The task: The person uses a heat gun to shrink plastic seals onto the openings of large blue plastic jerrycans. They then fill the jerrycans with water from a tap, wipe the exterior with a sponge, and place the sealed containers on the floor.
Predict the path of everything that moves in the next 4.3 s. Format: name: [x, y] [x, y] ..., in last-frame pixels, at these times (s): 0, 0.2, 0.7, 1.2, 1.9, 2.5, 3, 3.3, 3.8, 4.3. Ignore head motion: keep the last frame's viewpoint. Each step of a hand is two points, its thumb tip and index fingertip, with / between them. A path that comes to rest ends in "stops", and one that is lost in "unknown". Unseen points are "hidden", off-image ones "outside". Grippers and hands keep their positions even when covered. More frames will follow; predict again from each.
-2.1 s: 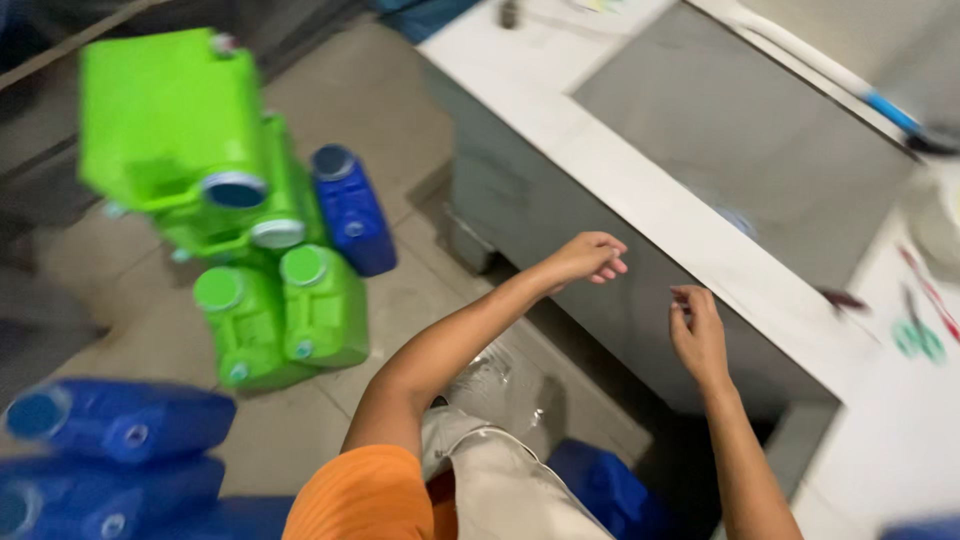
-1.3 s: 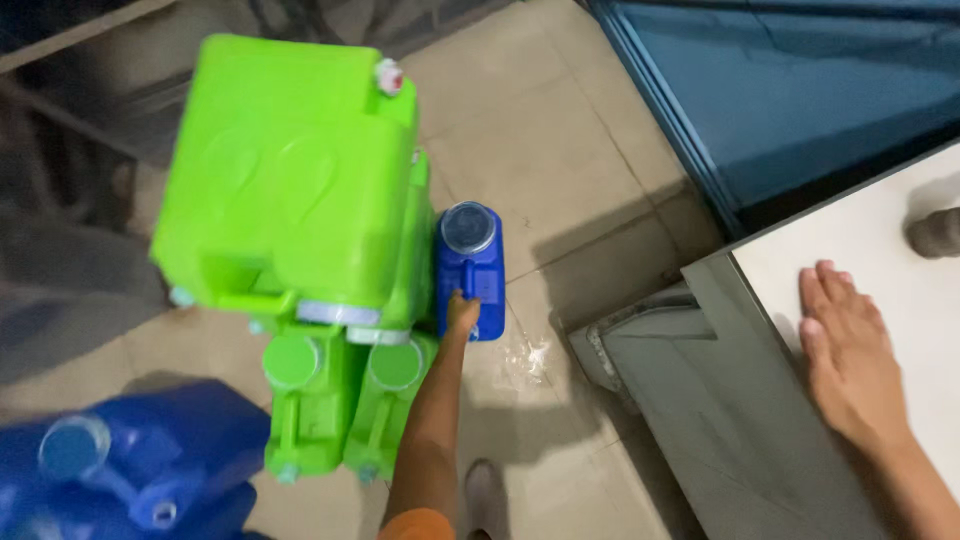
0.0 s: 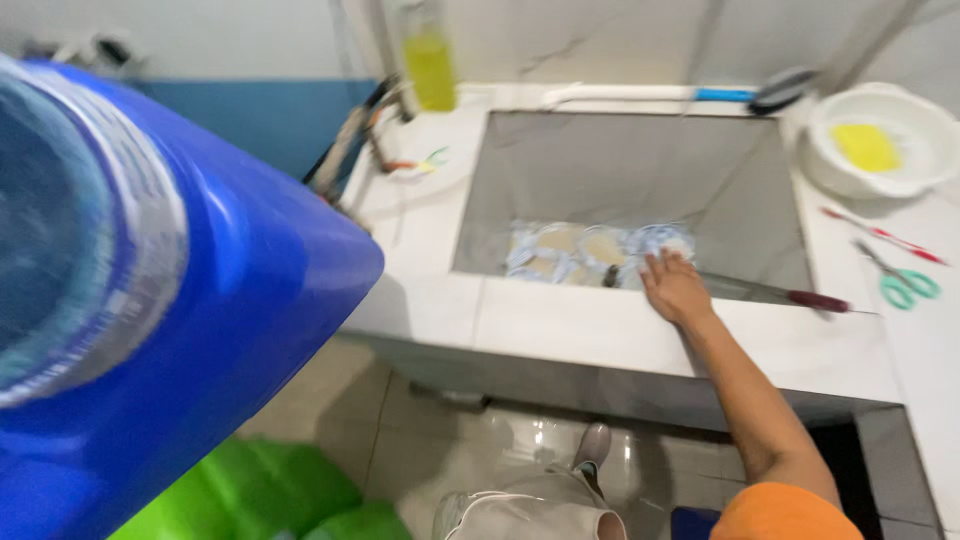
blue plastic jerrycan: [187, 307] [410, 149] [676, 185] [663, 183] [633, 219] [661, 240] stops
large dark blue screw cap: [38, 233] outside [762, 114] [752, 153] [734, 177] [765, 239] [771, 241] [771, 242] [765, 243] [763, 240]
green-handled scissors: [897, 279] [897, 279] [875, 297] [878, 282] [777, 202] [816, 282] [806, 286] [803, 275] [799, 241] [791, 234]
left hand: [158, 357]/[101, 314] [359, 195]/[328, 140] [654, 161]/[656, 148] [659, 203]/[658, 190] [668, 251]/[650, 238] [680, 290]/[666, 277] [677, 287]/[662, 273] [675, 286]/[660, 273] [678, 289]/[664, 277] [678, 292]/[664, 280]
right hand: [639, 271]/[648, 249] [770, 222]/[772, 214] [871, 314]/[894, 291] [874, 308]/[861, 306] [805, 206]/[756, 228] [847, 286]/[797, 299] [835, 296]/[784, 298] [823, 281]/[774, 290] [787, 265]/[806, 255] [784, 262]/[795, 248]

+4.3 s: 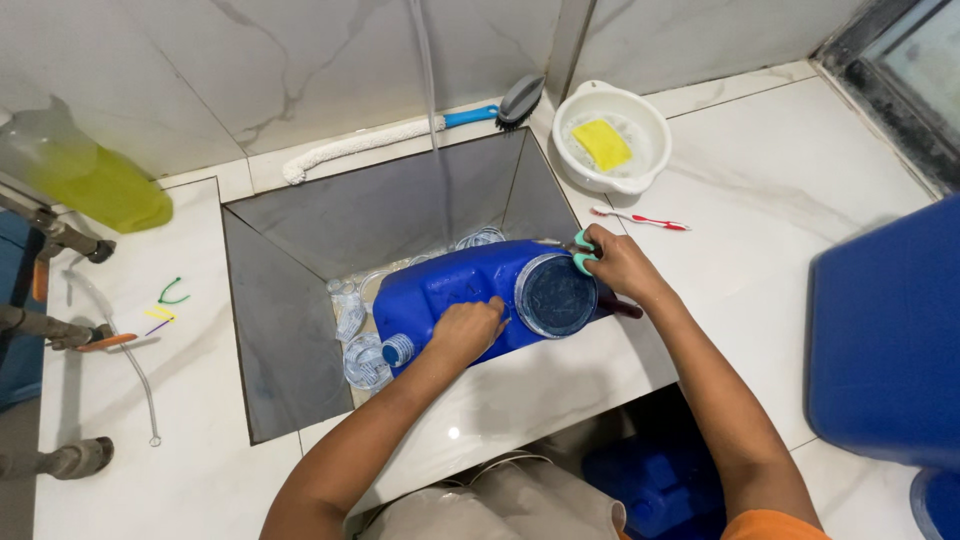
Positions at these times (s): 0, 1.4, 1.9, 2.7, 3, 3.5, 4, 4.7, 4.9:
blue plastic jerrycan: [473, 300] [446, 283] [422, 268] [419, 258] [411, 263] [400, 267] [411, 264] stops
large dark blue screw cap: [557, 294] [514, 193] [449, 165] [332, 181] [322, 188] [313, 194] [338, 184] [352, 178] [344, 183]
green-handled scissors: [578, 251] [437, 207] [390, 181] [408, 155] [506, 219] [492, 250] [479, 235] [465, 239] [459, 232]
left hand: [506, 323]/[489, 315] [480, 257]/[462, 261] [431, 227]/[429, 233] [417, 176]/[417, 183] [391, 174]/[397, 184] [385, 196]/[391, 206] [407, 198]/[410, 206] [418, 207]/[419, 218] [412, 210]/[414, 216]
right hand: [581, 262]/[585, 245] [455, 223]/[451, 204] [403, 193]/[416, 184] [414, 166]/[425, 157] [505, 223]/[504, 239] [503, 230]/[502, 262] [486, 249]/[486, 228] [476, 253]/[477, 234] [468, 239]/[469, 219]

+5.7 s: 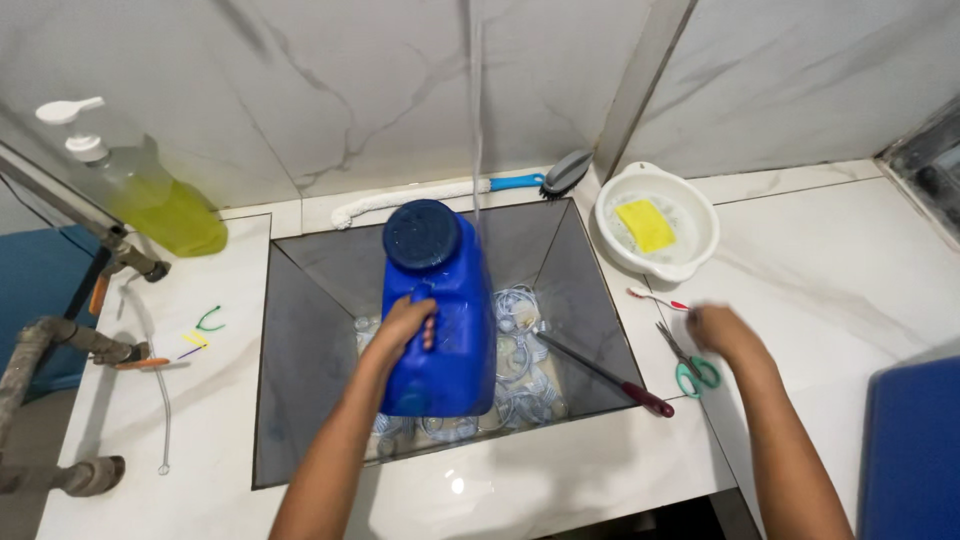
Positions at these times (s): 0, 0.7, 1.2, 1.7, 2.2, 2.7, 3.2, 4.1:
blue plastic jerrycan: [438, 322] [473, 317] [452, 334] [417, 346] [401, 334] [401, 344] [403, 345] [426, 348]
large dark blue screw cap: [422, 234] [549, 246] [530, 265] [394, 264] [329, 273] [340, 275] [366, 271] [378, 405]
yellow sponge: [645, 225] [497, 254] [460, 295] [451, 291] [381, 396] [396, 315] [418, 275] [401, 242]
left hand: [437, 305]/[433, 312] [505, 300]/[488, 297] [479, 328]/[455, 320] [396, 320]/[379, 336] [345, 318]/[334, 339] [346, 326]/[337, 346] [352, 322]/[354, 344] [401, 315]/[385, 284]
right hand: [689, 323]/[694, 333] [510, 271]/[505, 245] [465, 286]/[465, 272] [453, 305]/[462, 277] [405, 417]/[390, 397] [418, 336]/[407, 322] [419, 306]/[421, 281] [401, 241]/[408, 241]

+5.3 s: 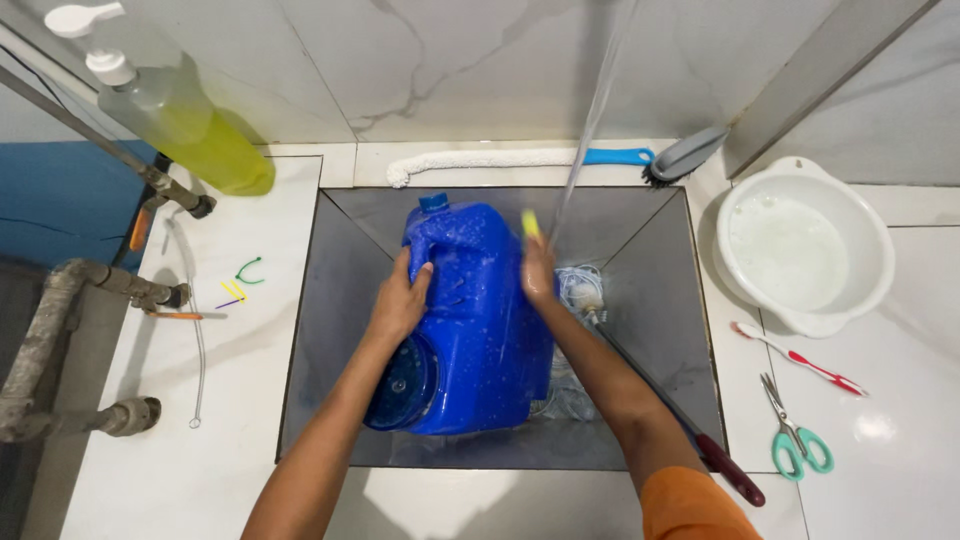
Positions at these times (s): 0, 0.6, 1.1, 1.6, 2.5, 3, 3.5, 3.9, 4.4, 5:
blue plastic jerrycan: [468, 322] [485, 313] [492, 310] [519, 308] [503, 297] [476, 314] [526, 290] [550, 283] [539, 294] [550, 305]
large dark blue screw cap: [398, 382] [406, 351] [410, 345] [449, 324] [512, 199] [458, 222] [598, 227] [630, 237] [627, 237] [638, 289]
yellow sponge: [531, 228] [633, 222] [755, 215] [777, 244] stops
left hand: [426, 266]/[411, 248] [470, 251]/[455, 229] [490, 248]/[479, 223] [543, 239]/[541, 191] [478, 269]/[463, 256] [449, 294]/[439, 296] [534, 239]/[517, 226] [576, 229]/[572, 200] [570, 280]/[563, 266] [558, 286]/[551, 271]
right hand: [530, 237]/[538, 218] [460, 280]/[454, 272] [757, 199]/[764, 175] [555, 165]/[545, 174] [560, 152]/[551, 161] [565, 164]/[558, 181] [555, 158]/[538, 166] [560, 151]/[550, 168] [572, 218]/[623, 174] [592, 258]/[614, 226]

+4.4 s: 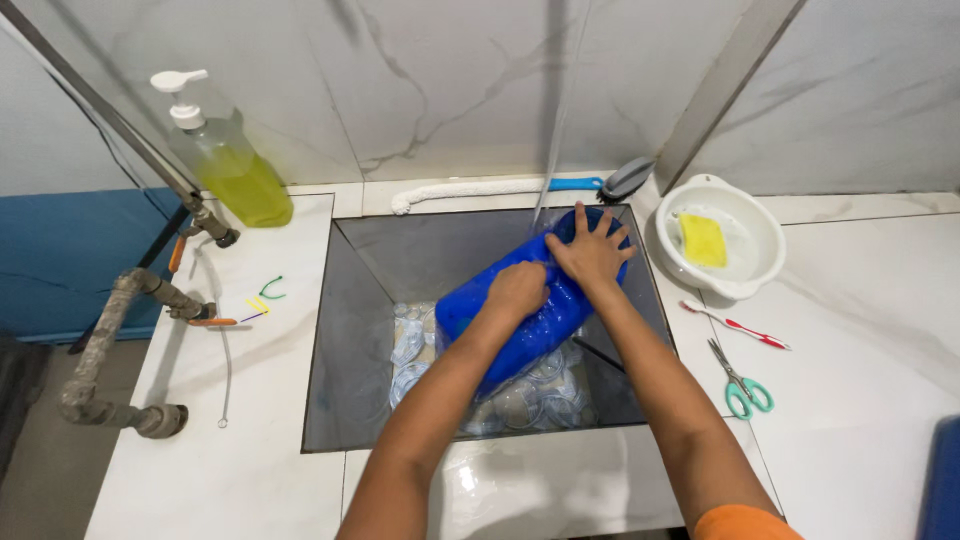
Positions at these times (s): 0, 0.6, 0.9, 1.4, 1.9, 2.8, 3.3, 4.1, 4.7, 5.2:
blue plastic jerrycan: [522, 307] [532, 314] [534, 313] [517, 316] [532, 333] [503, 311] [501, 307] [472, 320] [514, 300] [513, 315]
large dark blue screw cap: [590, 240] [604, 283] [607, 283] [581, 282] [515, 211] [554, 222] [731, 384] [741, 385] stops
left hand: [547, 293]/[540, 282] [538, 296]/[531, 284] [543, 292]/[538, 285] [514, 306]/[507, 293] [531, 339]/[526, 327] [515, 267]/[504, 253] [503, 275]/[483, 256] [446, 296]/[433, 301] [523, 240]/[510, 247] [454, 290]/[455, 296]
right hand: [545, 237]/[582, 202] [564, 267]/[579, 242] [564, 265]/[578, 267] [571, 289]/[562, 224] [533, 197]/[531, 176] [541, 210]/[536, 189] [725, 341]/[716, 321] [527, 195]/[519, 204] [542, 168]/[528, 173] [512, 271]/[530, 226]

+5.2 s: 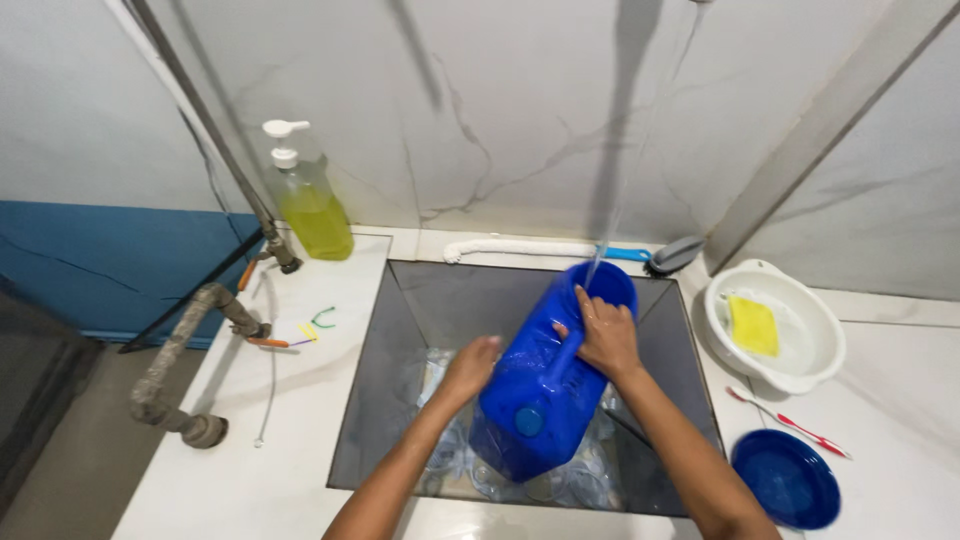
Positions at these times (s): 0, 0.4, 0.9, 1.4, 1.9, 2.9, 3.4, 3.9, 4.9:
blue plastic jerrycan: [552, 375] [513, 283] [440, 260] [423, 250] [434, 250] [474, 291] [570, 261] [553, 282] [554, 361]
left hand: [494, 341]/[494, 348] [382, 335]/[400, 343] [235, 333]/[274, 325] [213, 338]/[250, 330] [210, 332]/[250, 326] [285, 281]/[291, 265] [667, 233]/[644, 137] [411, 176]/[386, 163] [565, 312]/[558, 308]
right hand: [556, 330]/[578, 288] [564, 193]/[606, 147] [602, 172]/[612, 156] [609, 167]/[613, 157] [602, 169]/[612, 164] [601, 261]/[601, 251] [562, 302]/[564, 280] [645, 288]/[666, 268] [590, 244]/[575, 257]

